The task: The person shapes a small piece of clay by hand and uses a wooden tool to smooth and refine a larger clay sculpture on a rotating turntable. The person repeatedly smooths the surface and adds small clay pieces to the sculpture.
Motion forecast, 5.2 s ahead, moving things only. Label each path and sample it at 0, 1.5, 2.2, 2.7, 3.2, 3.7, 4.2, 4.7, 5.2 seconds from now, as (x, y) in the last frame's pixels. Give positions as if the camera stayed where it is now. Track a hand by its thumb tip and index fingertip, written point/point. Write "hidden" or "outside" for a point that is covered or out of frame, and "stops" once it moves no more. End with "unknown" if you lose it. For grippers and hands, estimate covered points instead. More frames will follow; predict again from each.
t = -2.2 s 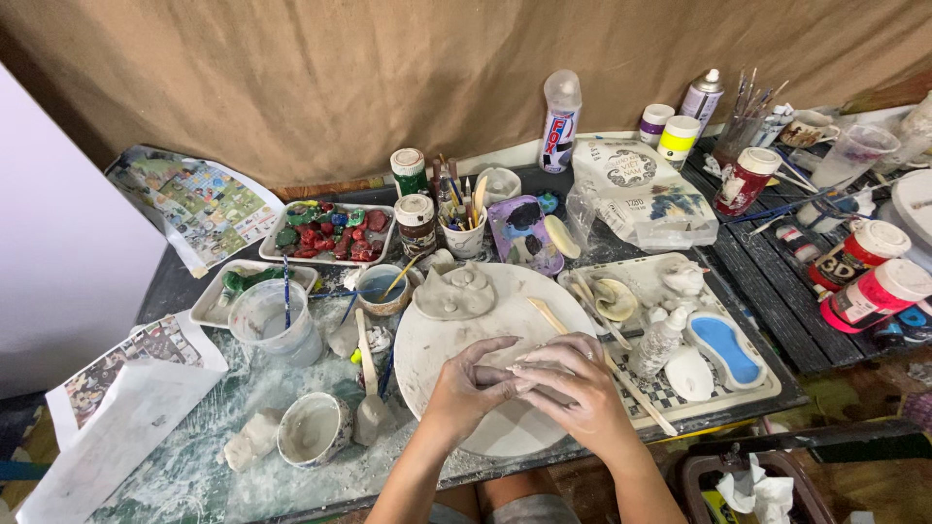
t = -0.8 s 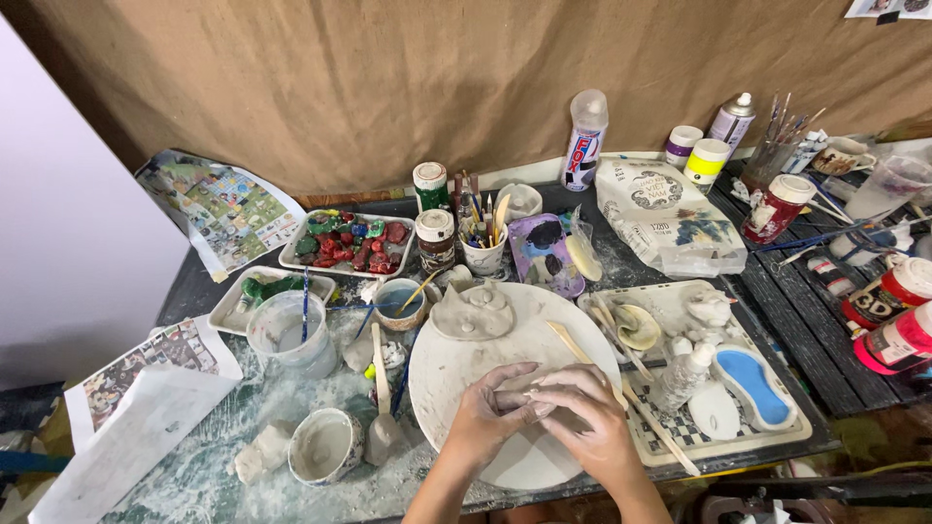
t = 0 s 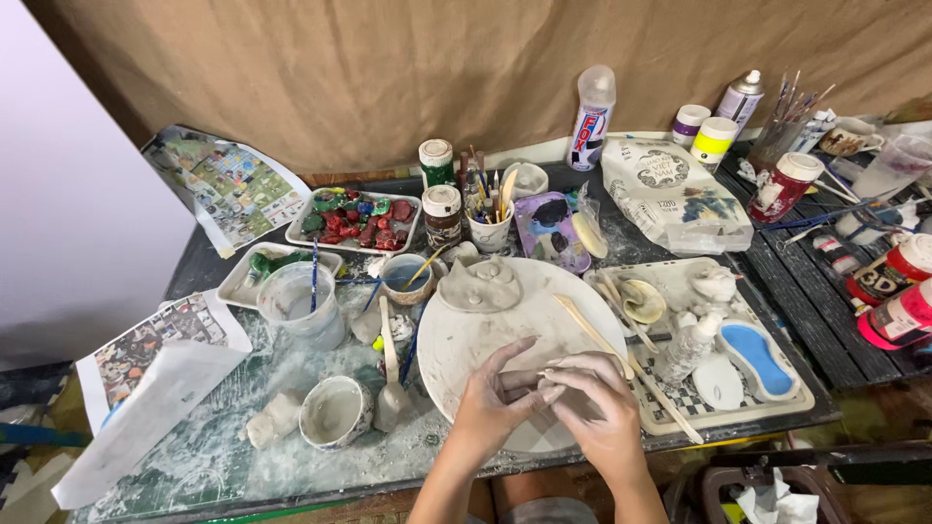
small clay piece: (545, 380) (539, 380) (542, 390) (544, 390) (536, 394) (529, 398) (527, 398) (539, 383) (557, 395)
left hand: (545, 394)/(531, 344) (537, 385)/(528, 354) (541, 394)/(528, 355) (544, 395)/(530, 355) (537, 400)/(522, 358) (536, 406)/(520, 360) (534, 407)/(517, 360) (524, 407)/(512, 359) (558, 409)/(552, 396)
right hand: (551, 396)/(553, 370) (545, 404)/(551, 374) (545, 411)/(545, 376) (544, 412)/(546, 378) (541, 415)/(541, 382) (536, 418)/(533, 388) (536, 419)/(530, 391) (553, 408)/(550, 380) (560, 419)/(563, 399)

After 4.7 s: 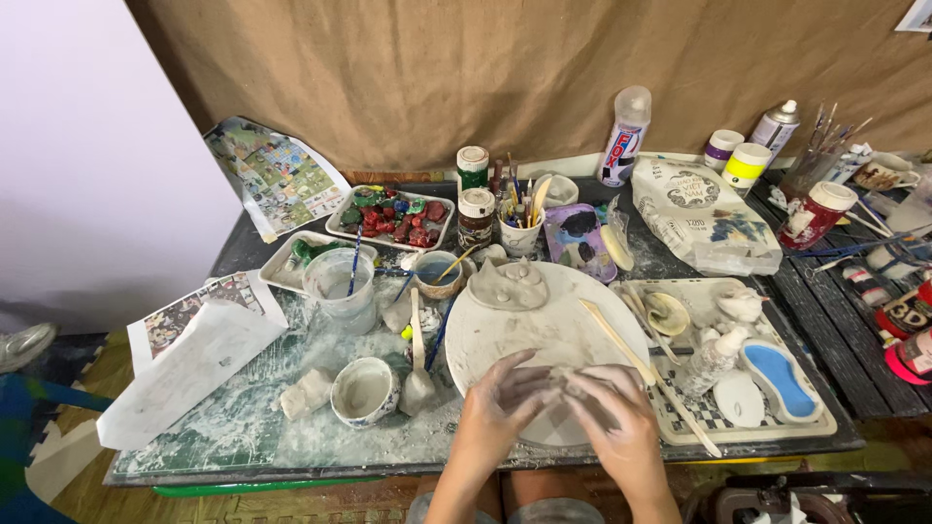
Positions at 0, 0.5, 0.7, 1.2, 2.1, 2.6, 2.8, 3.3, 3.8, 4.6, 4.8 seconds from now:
small clay piece: (561, 377) (578, 390) (573, 395) (583, 393) (582, 372) (582, 372) (582, 372) hidden hidden hidden hidden
blue-and-white ceramic cup: (366, 392) (366, 392) (366, 392) (366, 392) (358, 397) (356, 395) (379, 381) (502, 370) stops
thick gray clay lump: (418, 392) (418, 392) (418, 392) (418, 392) (406, 402) (415, 413) (467, 386) (512, 362) (524, 365) (519, 365) (511, 364)
left hand: (544, 399)/(534, 353) (577, 404)/(571, 392) (579, 407)/(577, 388) (575, 413)/(566, 369) (391, 422)/(319, 375) (390, 410)/(323, 374) (415, 402)/(341, 355) (530, 398)/(477, 324) (539, 401)/(483, 329) stops
right hand: (571, 403)/(571, 374) (578, 415)/(583, 394) (576, 419)/(578, 393) (586, 416)/(588, 391) (417, 416)/(410, 366) (425, 441)/(421, 391) (476, 411)/(481, 363) (520, 385)/(510, 341) (535, 382)/(516, 345) (537, 386)/(507, 351) (522, 384)/(497, 353)

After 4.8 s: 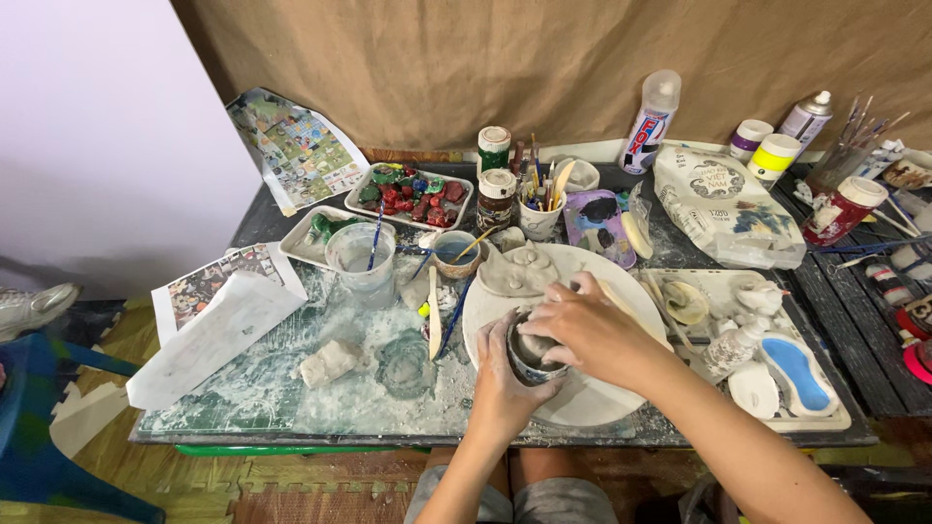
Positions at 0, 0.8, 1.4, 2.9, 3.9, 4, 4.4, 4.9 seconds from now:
blue-and-white ceramic cup: (536, 351) (540, 353) (542, 351) (540, 353) (539, 348) (535, 345) (442, 347) (391, 361)
thick gray clay lump: (540, 344) (543, 344) (549, 343) (543, 338) (571, 319) (576, 315) (582, 311) (575, 333)
left hand: (564, 383)/(511, 310) (565, 387)/(513, 313) (567, 383)/(513, 311) (566, 383)/(513, 311) (561, 376)/(510, 312) (559, 374)/(505, 312) (475, 366)/(406, 321) (419, 374)/(354, 344)
right hand: (549, 364)/(525, 333) (560, 353)/(525, 339) (567, 360)/(535, 336) (561, 358)/(527, 330) (594, 336)/(587, 294) (600, 332)/(594, 293) (605, 324)/(597, 293) (609, 337)/(588, 306)

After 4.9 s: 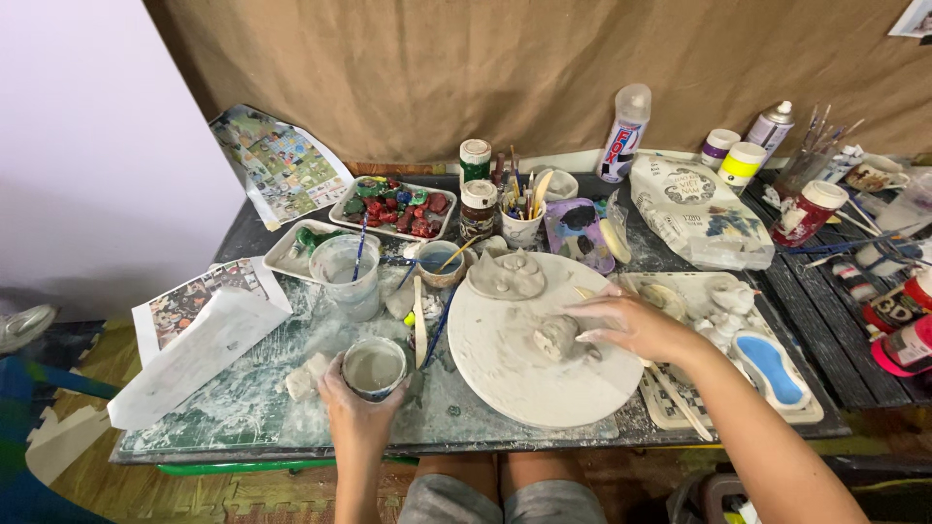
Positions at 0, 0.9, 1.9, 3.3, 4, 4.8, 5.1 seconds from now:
flat wooden sculpting knife: (590, 295) (629, 329) (633, 349) (573, 340) (575, 346) (581, 355) (577, 358)
left hand: (403, 382)/(338, 354) (445, 338)/(424, 309) (531, 373)/(539, 320) (552, 371)/(533, 334) stops
right hand: (588, 340)/(566, 310) (621, 345)/(635, 328) (640, 371)/(639, 358) (589, 339)/(595, 339) (594, 346)/(602, 353) (589, 354)/(599, 360) (586, 356)/(594, 361)

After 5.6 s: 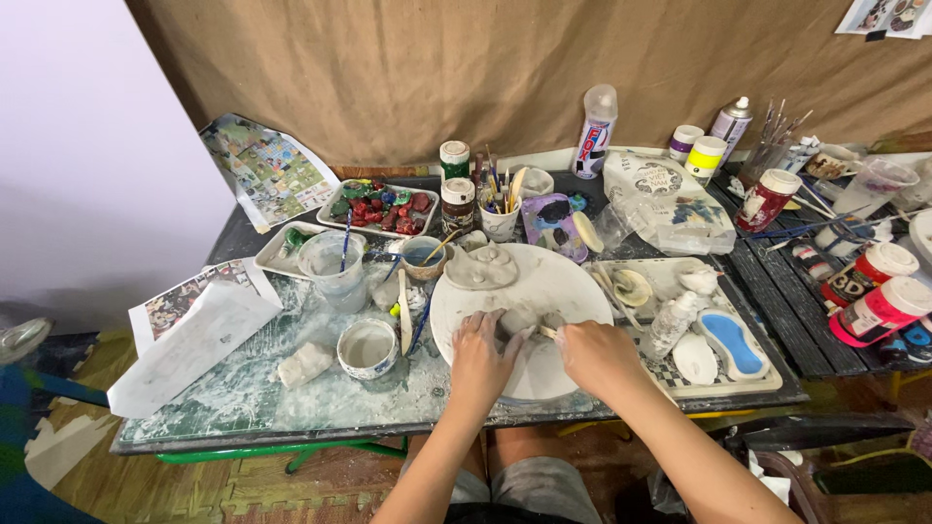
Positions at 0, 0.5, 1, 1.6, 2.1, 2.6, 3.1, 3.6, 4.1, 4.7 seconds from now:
flat wooden sculpting knife: (553, 333) (576, 328) (551, 342) (598, 326) (592, 330) (582, 338) (590, 334) (570, 339) (560, 347) (573, 325)
left hand: (524, 335)/(501, 311) (518, 331)/(499, 306) (515, 327)/(495, 310) (508, 324)/(491, 300) stops
right hand: (563, 342)/(572, 351) (583, 333)/(588, 341) (556, 346)/(565, 358) (600, 334)/(605, 335) (596, 342)/(599, 342) (588, 347)/(590, 342) (591, 340)/(593, 340) (575, 346)/(577, 345) (571, 358)/(561, 340) (583, 335)/(576, 321)

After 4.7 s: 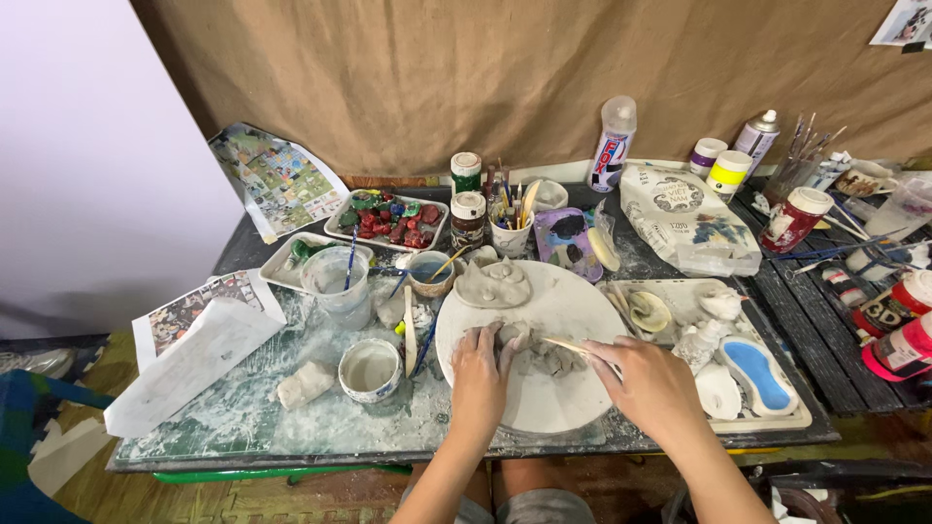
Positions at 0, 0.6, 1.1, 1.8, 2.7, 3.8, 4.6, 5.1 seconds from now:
thick gray clay lump: (529, 345) (528, 346) (524, 347) (523, 347) (514, 344) stops
flat wooden sculpting knife: (585, 352) (593, 361) (585, 364) (610, 380) (585, 367) (568, 358) (571, 371) (565, 369)
left hand: (516, 344)/(498, 325) (515, 346)/(496, 327) (510, 346)/(491, 324) (512, 357)/(496, 323) (496, 363)/(483, 325) stops
right hand: (596, 364)/(589, 348) (605, 376)/(601, 361) (594, 374)/(591, 360) (621, 397)/(619, 388) (592, 379)/(590, 359) (587, 392)/(575, 365) stops

